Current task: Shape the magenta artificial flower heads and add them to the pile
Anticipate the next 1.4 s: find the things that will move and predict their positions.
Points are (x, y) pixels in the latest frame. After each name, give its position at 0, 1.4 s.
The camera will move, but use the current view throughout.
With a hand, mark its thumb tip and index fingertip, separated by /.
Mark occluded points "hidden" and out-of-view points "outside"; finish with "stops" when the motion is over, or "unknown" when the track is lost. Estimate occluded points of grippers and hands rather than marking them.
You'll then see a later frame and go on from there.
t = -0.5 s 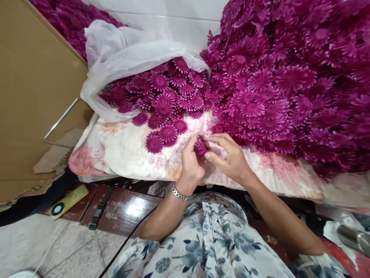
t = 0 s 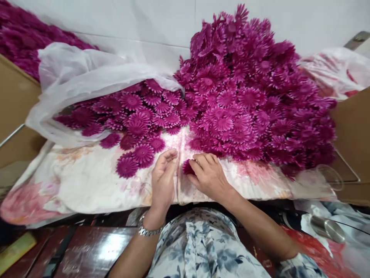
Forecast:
left hand: (179, 159)/(177, 152) (218, 136)/(224, 125)
right hand: (188, 173)/(188, 163) (232, 139)/(228, 121)

